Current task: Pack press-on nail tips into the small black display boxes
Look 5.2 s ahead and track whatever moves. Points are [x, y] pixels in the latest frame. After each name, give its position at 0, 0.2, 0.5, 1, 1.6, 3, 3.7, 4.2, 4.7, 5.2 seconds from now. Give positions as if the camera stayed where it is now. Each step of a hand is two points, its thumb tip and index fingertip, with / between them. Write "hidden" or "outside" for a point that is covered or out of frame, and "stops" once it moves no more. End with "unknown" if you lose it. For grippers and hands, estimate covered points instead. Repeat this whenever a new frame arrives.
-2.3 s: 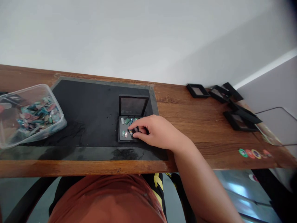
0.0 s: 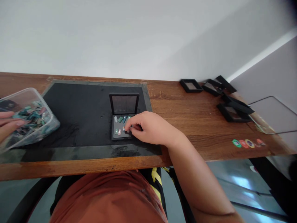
black hinged display box with clear window: [124, 119] [124, 119] [124, 119] [124, 119] [124, 121] [121, 131] [122, 133] [122, 133] [123, 114] [129, 104]
right hand: [136, 128]/[126, 132] [139, 121]/[131, 121] [139, 112]/[135, 111] [144, 92]/[145, 84] [135, 93]/[134, 102] [136, 147]/[136, 138] [137, 152]/[136, 144] [134, 149]/[121, 114] [131, 129]/[123, 96] [134, 119]/[134, 85]

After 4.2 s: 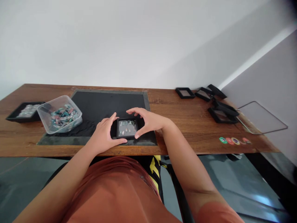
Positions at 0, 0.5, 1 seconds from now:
black hinged display box with clear window: [127, 129] [128, 114] [133, 106]
left hand: [125, 139]/[116, 113] [128, 124]/[116, 104] [136, 108]/[133, 104]
right hand: [135, 139]/[127, 114] [134, 125]/[128, 101] [136, 118]/[137, 93]

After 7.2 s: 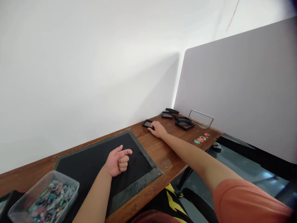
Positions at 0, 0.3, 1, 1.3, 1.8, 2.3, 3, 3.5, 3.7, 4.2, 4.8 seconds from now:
black hinged display box with clear window: [148, 125] [139, 128] [122, 143] [121, 143] [125, 143] [125, 144] [129, 147] [131, 147] stops
left hand: [124, 145]/[129, 152] [119, 141]/[123, 142] [126, 145]/[123, 143] [127, 145]/[124, 143] [129, 146]/[125, 140] [129, 148]/[126, 140] [134, 153]/[126, 142] [137, 156]/[127, 143] [137, 156]/[128, 144] [138, 158]/[130, 145] [138, 159]/[130, 145]
right hand: [148, 128]/[149, 124] [140, 133]/[142, 133] [124, 151]/[129, 148] [123, 153]/[122, 138] [127, 156]/[123, 143] [127, 157]/[124, 142] [133, 159]/[126, 143] [136, 162]/[127, 144] [136, 162]/[128, 145] [138, 162]/[130, 146] [140, 163]/[129, 146]

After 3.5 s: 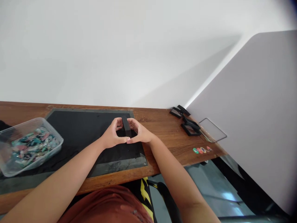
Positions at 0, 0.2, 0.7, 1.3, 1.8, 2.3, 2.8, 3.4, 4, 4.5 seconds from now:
black hinged display box with clear window: [126, 127] [126, 127] [127, 129] [128, 129] [128, 132] [130, 134] [127, 128] [126, 119] [115, 125] [115, 127]
left hand: [129, 138]/[125, 122] [129, 138]/[125, 123] [130, 140]/[127, 125] [130, 141]/[127, 124] [132, 145]/[128, 127] [133, 148]/[129, 130] [130, 140]/[119, 124] [118, 126]/[115, 126] [126, 143]/[124, 134] [30, 132]/[44, 129]
right hand: [127, 143]/[124, 122] [127, 142]/[125, 123] [129, 144]/[126, 126] [131, 145]/[126, 125] [131, 150]/[127, 129] [132, 153]/[128, 130] [130, 146]/[131, 121] [126, 133]/[133, 112] [128, 136]/[129, 118] [128, 135]/[130, 118]

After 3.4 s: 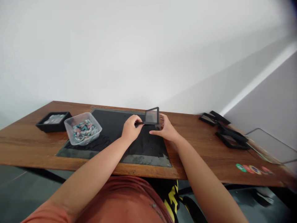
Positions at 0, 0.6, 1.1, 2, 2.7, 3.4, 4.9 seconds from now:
black hinged display box with clear window: [149, 119] [139, 124] stops
teal press-on nail tip: hidden hidden hidden hidden [131, 127] [137, 129] [137, 135]
left hand: [142, 124]/[140, 124] [148, 141]/[147, 133] [87, 118]/[93, 118] [89, 127]/[88, 126] [129, 129]/[128, 122] [136, 133]/[135, 127] [140, 138]/[138, 131]
right hand: [149, 132]/[157, 114] [150, 136]/[152, 120] [150, 135]/[153, 120] [150, 142]/[152, 125] [147, 138]/[146, 127] [149, 144]/[147, 140] [138, 136]/[138, 134]

